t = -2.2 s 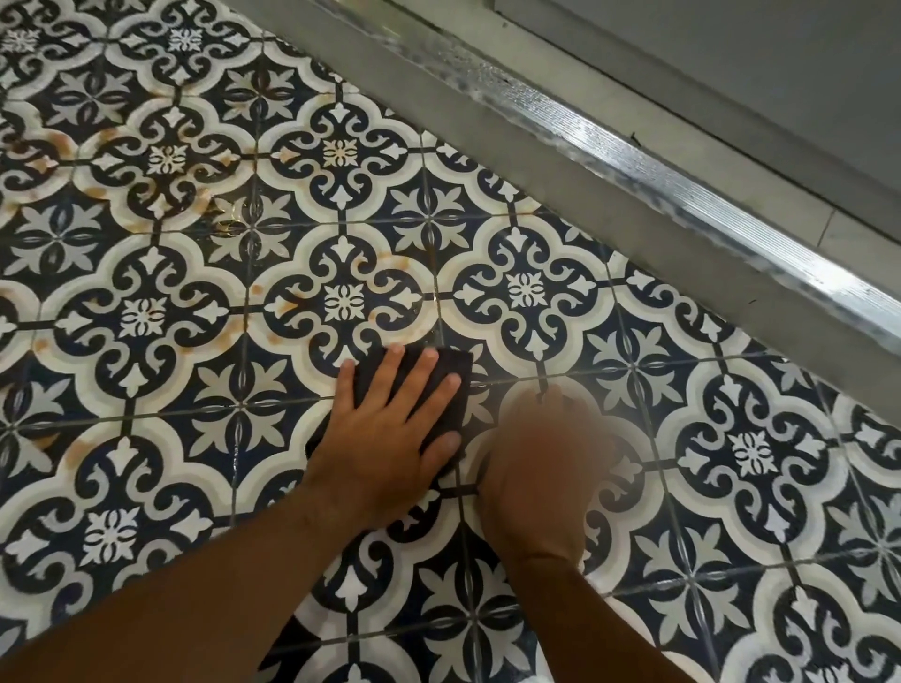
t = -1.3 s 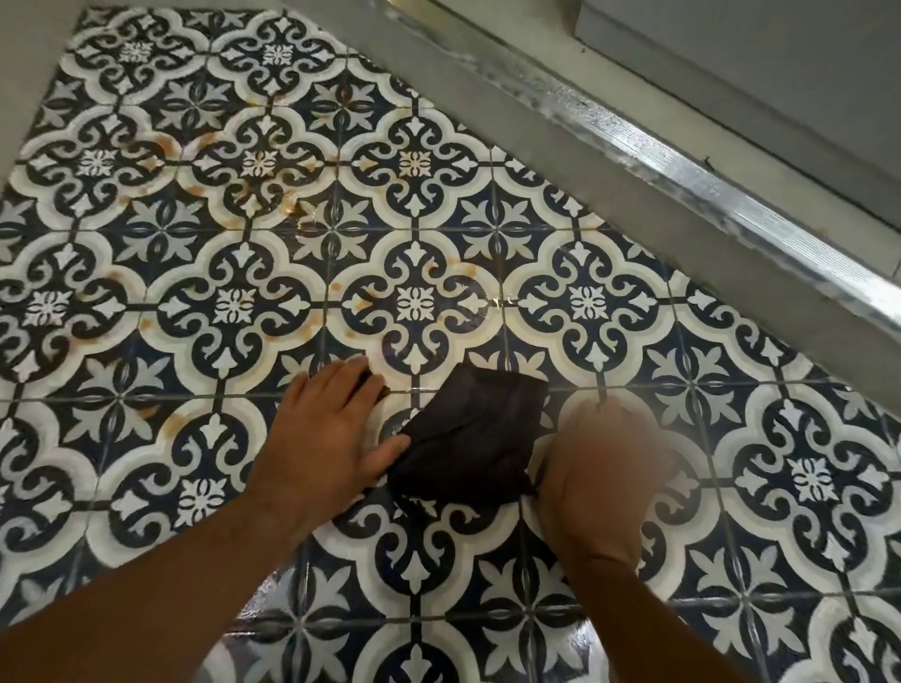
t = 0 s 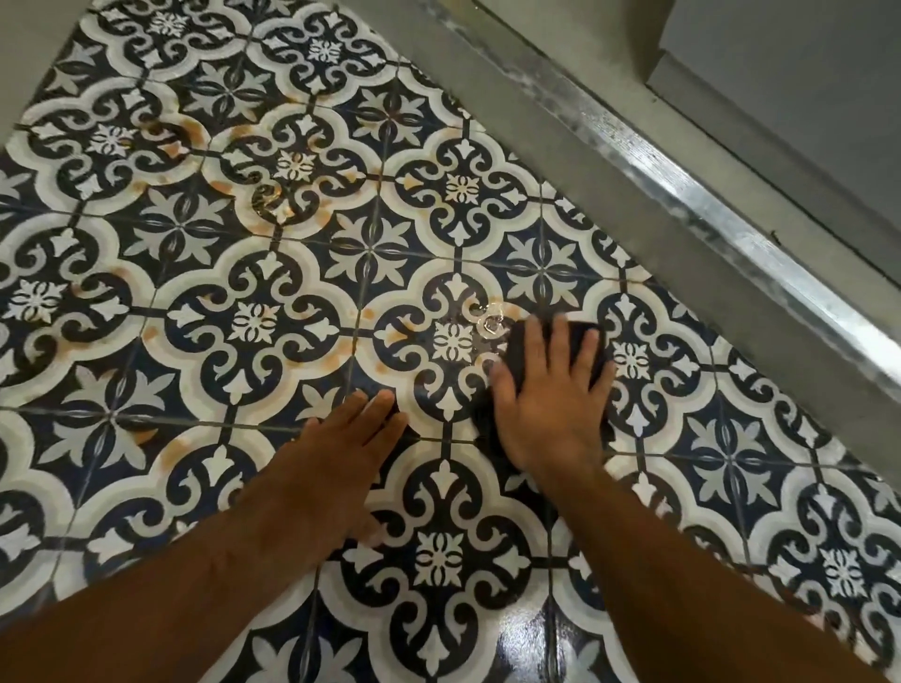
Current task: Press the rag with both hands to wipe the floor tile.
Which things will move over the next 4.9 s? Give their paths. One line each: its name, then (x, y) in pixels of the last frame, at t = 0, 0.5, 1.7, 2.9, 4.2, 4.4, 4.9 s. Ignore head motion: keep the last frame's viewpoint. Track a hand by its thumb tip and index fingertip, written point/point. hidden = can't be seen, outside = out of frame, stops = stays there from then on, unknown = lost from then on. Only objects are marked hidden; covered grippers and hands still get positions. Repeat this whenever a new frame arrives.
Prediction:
black rag: (542, 386) (600, 331) (537, 367) (485, 476) (458, 504) (375, 509) (251, 551)
left hand: (388, 526)/(405, 402) (392, 525)/(402, 406) (394, 524)/(406, 401) (394, 522)/(403, 402) (502, 532)/(485, 465) (419, 541)/(411, 467) (290, 602)/(285, 513)
right hand: (499, 357)/(535, 311) (563, 306)/(589, 265) (487, 361)/(497, 305) (435, 470)/(452, 396) (566, 458)/(566, 411) (560, 459)/(565, 412) (545, 458)/(566, 410)

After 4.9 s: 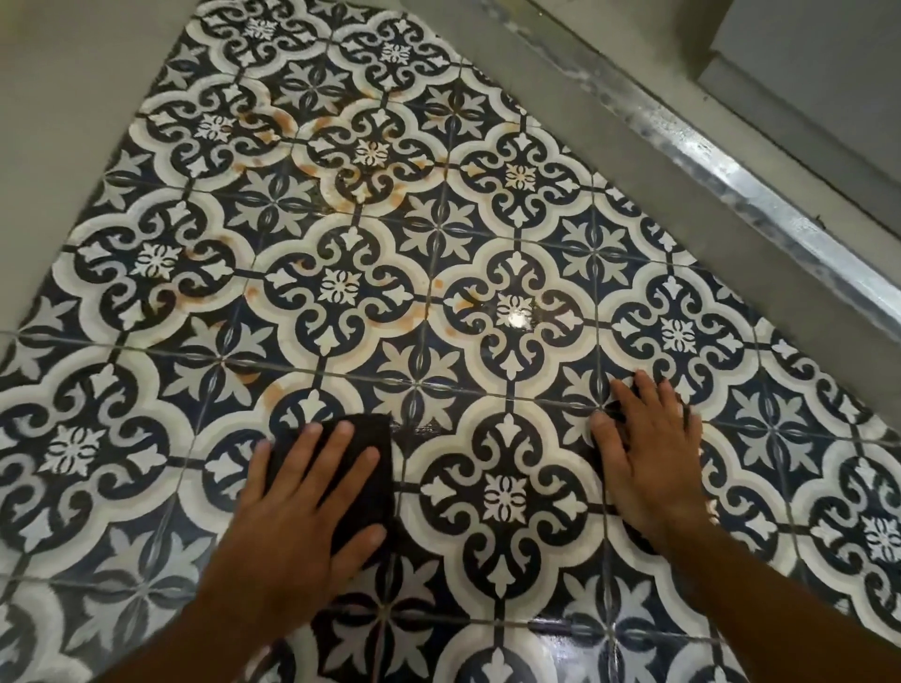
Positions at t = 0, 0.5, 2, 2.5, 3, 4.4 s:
black rag: (332, 489) (261, 475) (333, 367) (416, 367) (463, 341) (467, 359)
left hand: (374, 527)/(366, 454) (302, 506)/(300, 435) (366, 403)/(369, 347) (453, 397)/(446, 341) (501, 363)/(492, 310) (374, 400)/(380, 298)
right hand: (603, 413)/(618, 377) (533, 397)/(578, 365) (535, 392)/(576, 364) (540, 394)/(573, 364) (552, 396)/(578, 361) (543, 394)/(575, 366)

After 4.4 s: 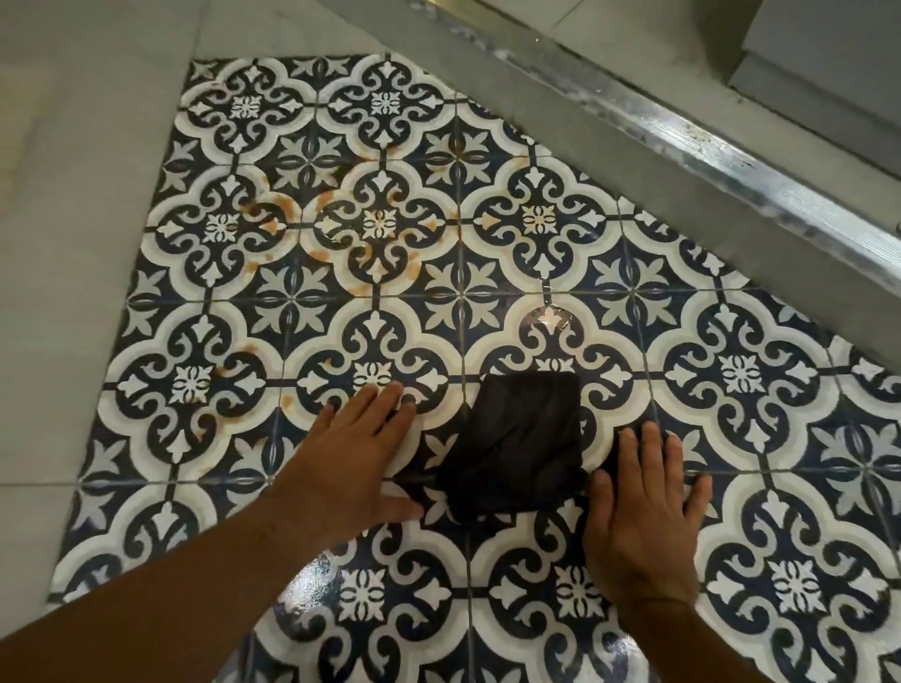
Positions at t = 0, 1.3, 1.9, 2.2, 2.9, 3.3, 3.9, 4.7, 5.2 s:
black rag: (515, 444) (612, 409) (634, 359) (584, 344) (619, 282) (588, 248) (513, 229) (524, 336) (494, 386)
left hand: (426, 503)/(414, 389) (422, 505)/(435, 382) stops
right hand: (603, 472)/(630, 427) (571, 391)/(614, 346) (580, 341)/(623, 295) (537, 339)/(557, 290) (581, 260)/(606, 227) (555, 228)/(576, 196) (473, 218)/(488, 183) (483, 345)/(480, 298) (551, 370)/(540, 334)

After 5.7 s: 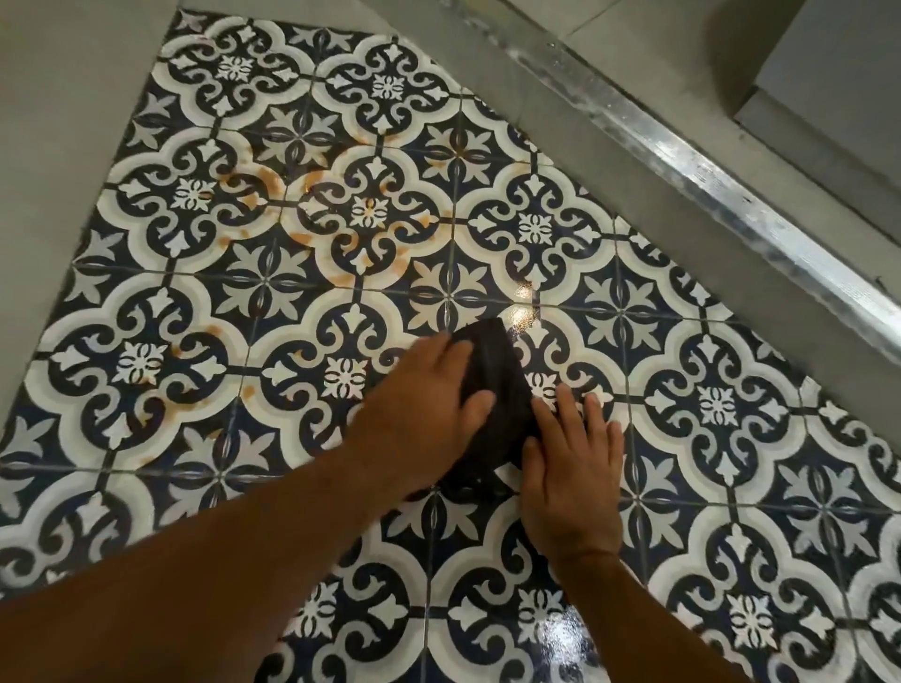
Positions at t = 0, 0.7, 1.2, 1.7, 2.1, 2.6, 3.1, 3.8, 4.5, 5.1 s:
black rag: (472, 401) (367, 438) (257, 472) (133, 458) (144, 396) (204, 345) (275, 335) (337, 380) (411, 303) (411, 305)
left hand: (490, 380)/(463, 323) (412, 451)/(400, 388) (318, 496)/(301, 427) (197, 446)/(138, 403) (206, 387)/(150, 345) (260, 345)/(216, 298) (328, 340)/(292, 288) (374, 400)/(371, 339) (459, 308)/(453, 259) (326, 323)/(327, 281)
right hand: (533, 437)/(536, 393) (525, 431)/(542, 395) (517, 428)/(546, 393) (446, 378)/(480, 341) (448, 375)/(483, 341) (447, 376)/(482, 340) (450, 374)/(481, 339) (458, 376)/(481, 340) (471, 378)/(485, 350) (445, 377)/(483, 350)

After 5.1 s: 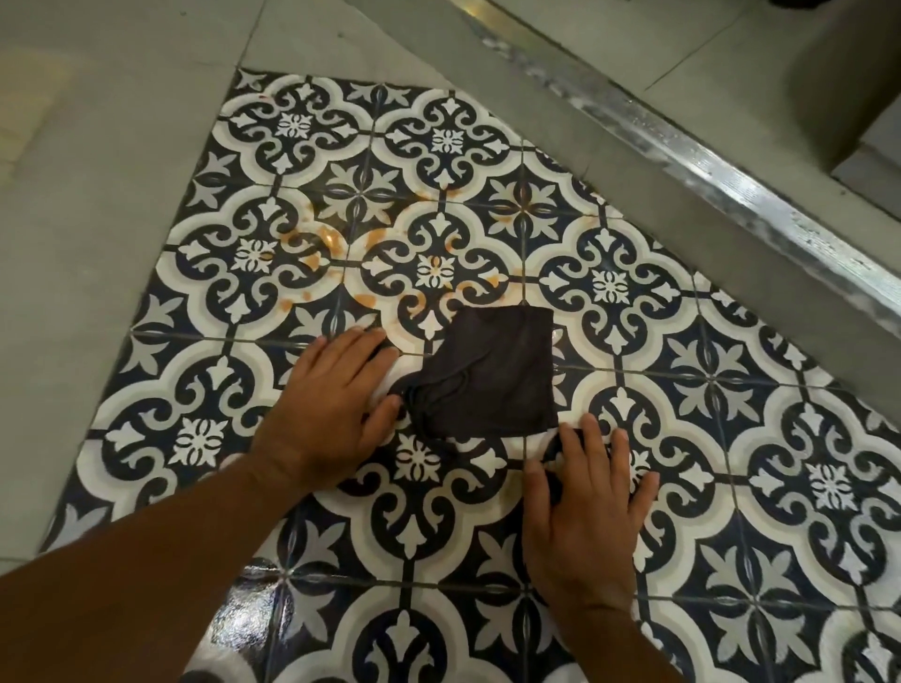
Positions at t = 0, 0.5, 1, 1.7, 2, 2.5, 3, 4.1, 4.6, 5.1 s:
black rag: (486, 375) (487, 373) (641, 318) (549, 240) (562, 234) (557, 244) (547, 268) (434, 352) (442, 354) (442, 342)
left hand: (398, 396)/(394, 347) (392, 394)/(391, 349) (390, 391)/(393, 353) (390, 392)/(393, 354) (391, 391)/(393, 355) (390, 390)/(392, 354) (389, 394)/(391, 354) (375, 371)/(367, 320) (383, 378)/(378, 332) (489, 321)/(448, 283)
right hand: (533, 460)/(564, 422) (433, 342)/(484, 296) (594, 284)/(635, 256) (501, 224)/(517, 186) (514, 217)/(526, 181) (506, 228)/(522, 194) (493, 250)/(509, 213) (438, 319)/(425, 279) (525, 350)/(529, 313) (533, 351)/(539, 311)

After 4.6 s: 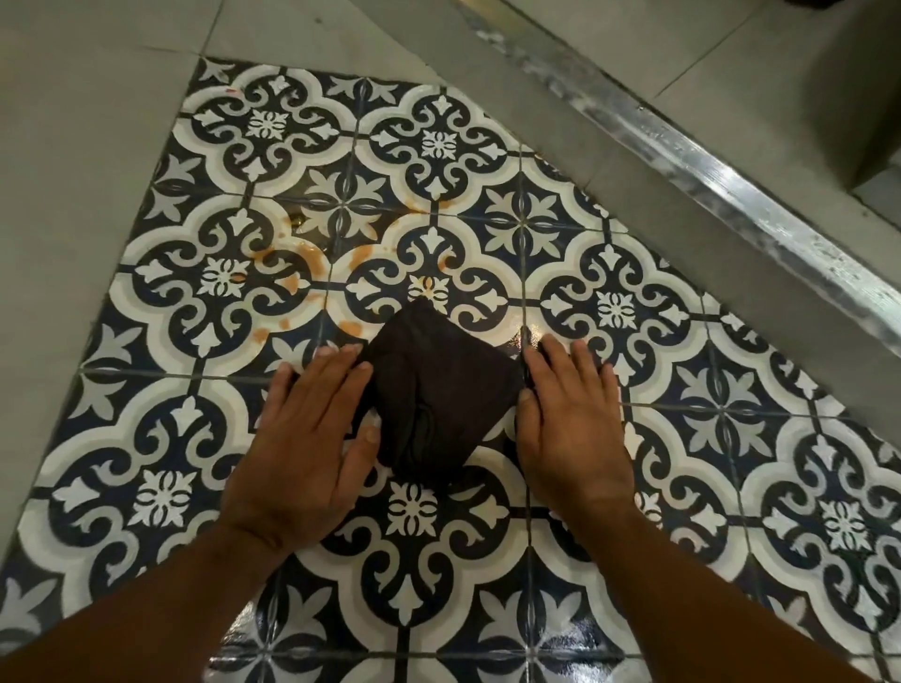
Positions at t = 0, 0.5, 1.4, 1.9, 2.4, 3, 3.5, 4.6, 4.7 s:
black rag: (436, 391) (436, 374) (309, 385) (309, 409) (252, 348) (213, 285) (261, 267) (333, 292) (320, 281)
left hand: (372, 422)/(365, 366) (488, 355)/(442, 309) (355, 400)/(339, 337) (368, 436)/(337, 362) (319, 342)/(266, 283) (278, 288)/(241, 230) (332, 260)/(292, 212) (386, 324)/(366, 250) (375, 316)/(360, 238)
right hand: (528, 386)/(530, 341) (535, 387)/(541, 339) (532, 385)/(539, 341) (515, 387)/(535, 349) (508, 387)/(536, 345) (487, 305)/(545, 281) (487, 300)/(543, 280) (509, 302)/(543, 279) (511, 301)/(542, 279)

